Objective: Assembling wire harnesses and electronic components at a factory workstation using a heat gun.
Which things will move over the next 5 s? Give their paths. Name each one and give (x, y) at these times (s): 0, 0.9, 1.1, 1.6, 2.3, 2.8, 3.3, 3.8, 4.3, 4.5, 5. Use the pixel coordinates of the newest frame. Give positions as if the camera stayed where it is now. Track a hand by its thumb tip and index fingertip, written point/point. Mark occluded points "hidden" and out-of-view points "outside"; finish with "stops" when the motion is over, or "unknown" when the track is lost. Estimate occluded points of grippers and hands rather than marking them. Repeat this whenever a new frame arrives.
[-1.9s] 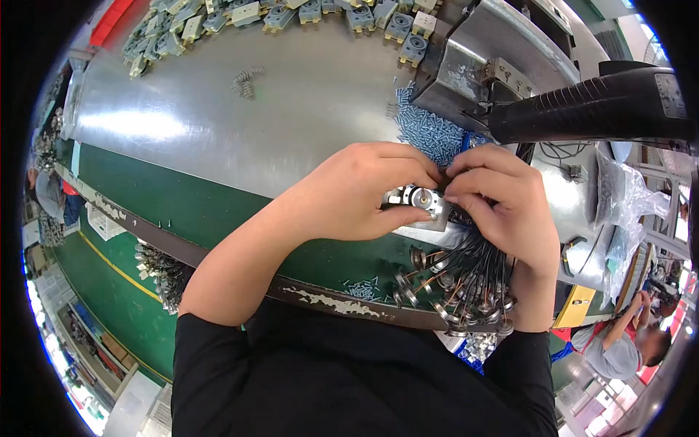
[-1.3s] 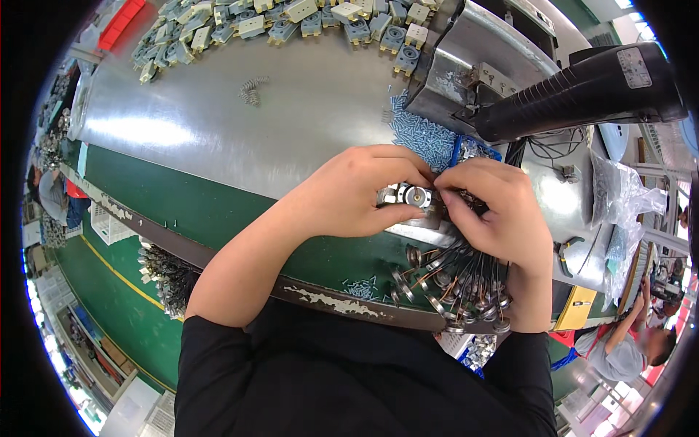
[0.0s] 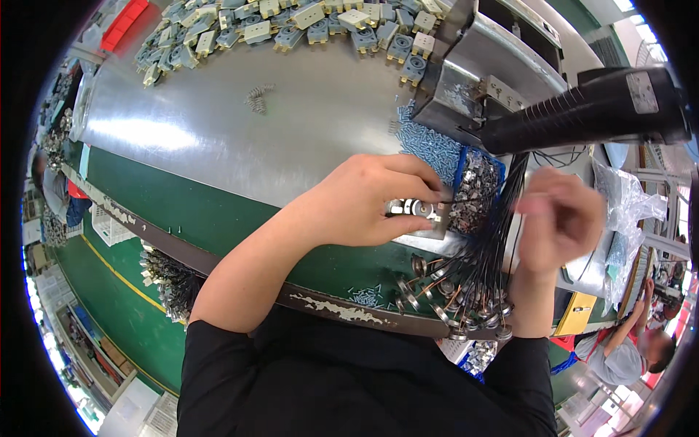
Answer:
black electric screwdriver: (587, 113) (624, 90) (616, 88) (610, 90) (628, 131) (620, 105) (615, 98) (592, 200) (569, 209) (560, 216) (540, 240)

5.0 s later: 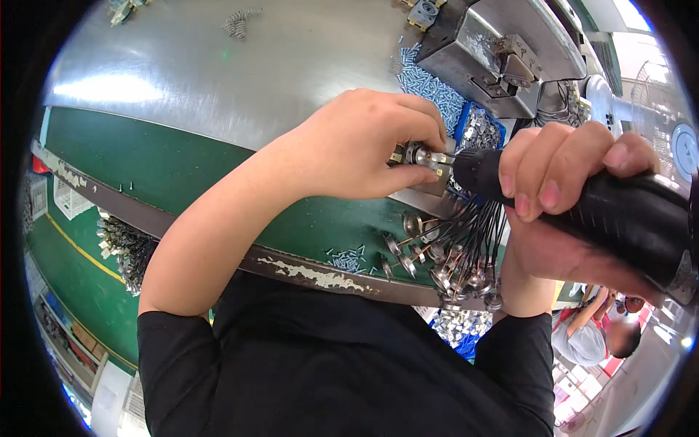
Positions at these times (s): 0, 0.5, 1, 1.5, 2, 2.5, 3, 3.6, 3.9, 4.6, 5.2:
black electric screwdriver: (595, 205) (650, 127) (635, 83) (631, 87) (595, 144) (583, 154) (559, 164) (628, 139) (608, 99) (607, 80) (607, 80)
thermostat assembly with metal cap and black lead: (417, 154) (414, 157) (415, 155) (411, 160) (425, 156) (425, 159) (427, 155) (425, 154) (423, 178) (422, 166) (421, 158)
left hand: (428, 177)/(432, 151) (414, 178)/(430, 152) (423, 176)/(433, 150) (415, 180)/(429, 151) (429, 179)/(433, 151) (421, 178)/(427, 149) (426, 175)/(430, 151) (425, 173)/(444, 143) (428, 187)/(444, 164) (430, 186)/(441, 157) (431, 183)/(427, 137)

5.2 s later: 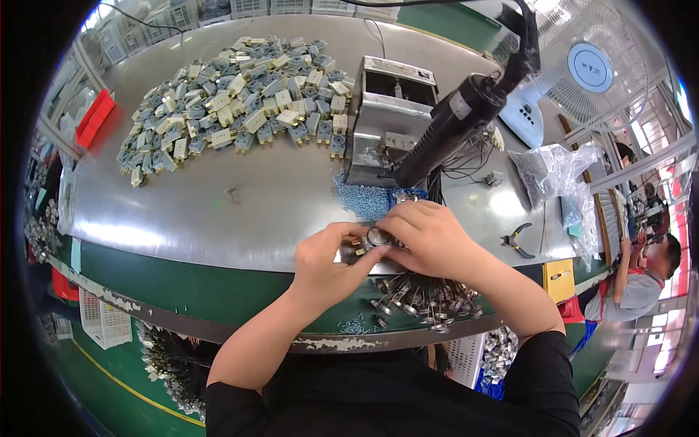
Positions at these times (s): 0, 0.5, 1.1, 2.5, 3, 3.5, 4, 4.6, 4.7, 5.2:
round metal capsule with black lead: hidden hidden hidden (491, 270) (364, 237) (345, 236) (352, 211) (385, 231) (389, 235) (382, 259)
left hand: (380, 254)/(363, 228) (380, 279)/(370, 261) (382, 280)/(376, 267) (447, 315)/(460, 265) (390, 247)/(379, 230) (347, 242)/(346, 227) (356, 224)/(357, 202) (385, 232)/(399, 218) (386, 238)/(402, 218) (386, 282)/(385, 252)
right hand: (389, 248)/(385, 224) (491, 100)/(492, 103) (440, 196)/(449, 204) (494, 227)/(474, 207) (396, 220)/(397, 206) (382, 233)/(374, 224) (389, 225)/(383, 210) (408, 225)/(404, 216) (413, 229)/(411, 221) (401, 251)/(402, 242)

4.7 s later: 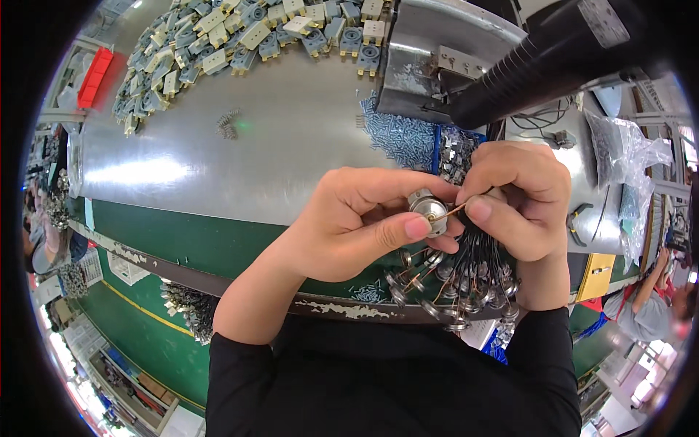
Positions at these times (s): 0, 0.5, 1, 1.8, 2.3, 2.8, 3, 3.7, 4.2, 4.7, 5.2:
round metal capsule with black lead: (428, 214) (412, 249) (400, 240) (399, 196) (398, 187) (422, 227) (430, 234) (414, 206) (405, 182) stops
left hand: (423, 222)/(452, 186) (411, 287)/(418, 236) (404, 287)/(395, 230) (394, 192)/(398, 184) (397, 185)/(392, 166) (414, 210)/(444, 233) (414, 230)/(437, 230) (399, 206)/(421, 194) (407, 191)/(414, 170) (408, 183)/(412, 160) (400, 193)/(414, 154)
right hand: (468, 215)/(465, 198) (442, 240)/(446, 228) (426, 237)/(437, 231) (433, 200)/(427, 183) (445, 198)/(418, 165) (452, 214)/(453, 195) (452, 222)/(451, 203) (449, 196)/(424, 180) (449, 222)/(415, 178) (457, 194)/(416, 152) (456, 188)/(434, 151)

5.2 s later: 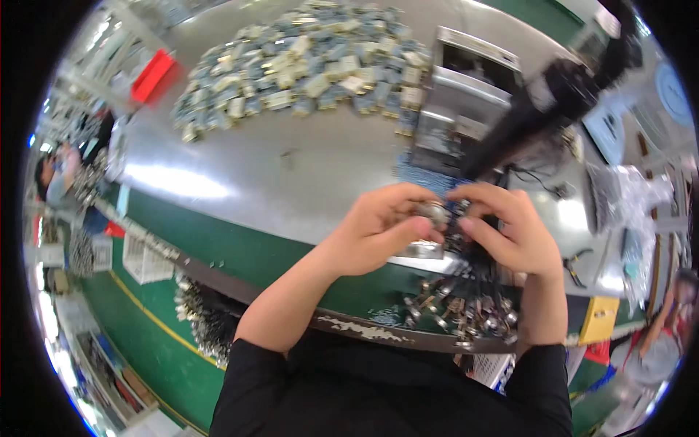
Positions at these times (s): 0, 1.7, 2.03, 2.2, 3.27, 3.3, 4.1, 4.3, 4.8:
round metal capsule with black lead: (431, 214) (442, 220) (451, 212) (467, 201) (459, 208) (461, 208) (477, 213) (473, 216) (470, 229)
grey and cream switch block: hidden (369, 248) (408, 272) (409, 270) (419, 236) stops
left hand: (427, 223)/(439, 198) (352, 252)/(363, 215) (407, 286)/(425, 242) (406, 278)/(424, 246) (412, 248)/(424, 229) (412, 246)/(425, 229) (397, 182)/(399, 171) (398, 182)/(398, 169) (390, 168)/(394, 162)
right hand: (468, 225)/(454, 196) (478, 213)/(481, 204) (488, 215)/(491, 203) (496, 211)/(490, 197) (494, 211)/(486, 196) (494, 210)/(487, 196) (499, 216)/(488, 199) (496, 217)/(485, 200) (495, 229)/(485, 216)

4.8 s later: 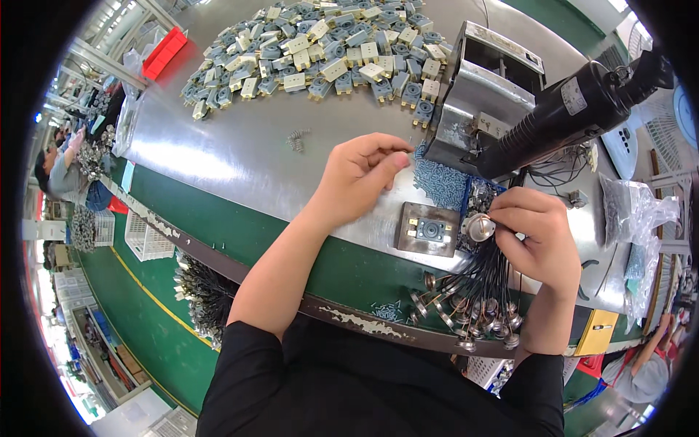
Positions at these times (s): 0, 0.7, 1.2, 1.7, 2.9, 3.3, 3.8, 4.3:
round metal capsule with black lead: (479, 227) (487, 220) (464, 220) (459, 216) (431, 208) (432, 210) (428, 203) (435, 226)
left hand: (401, 159)/(405, 153) (425, 214)/(430, 208) (430, 237)/(431, 225) (430, 236)/(434, 221) (441, 233)/(448, 193) (438, 227)/(444, 197) (430, 226)/(438, 192) (435, 242)/(439, 215)
right hand: (505, 230)/(496, 216) (509, 236)/(504, 224) (502, 240)/(495, 225) (497, 231)/(490, 224) (472, 217)/(464, 205) (471, 217)/(463, 205) (471, 213)/(461, 199) (472, 228)/(464, 218)

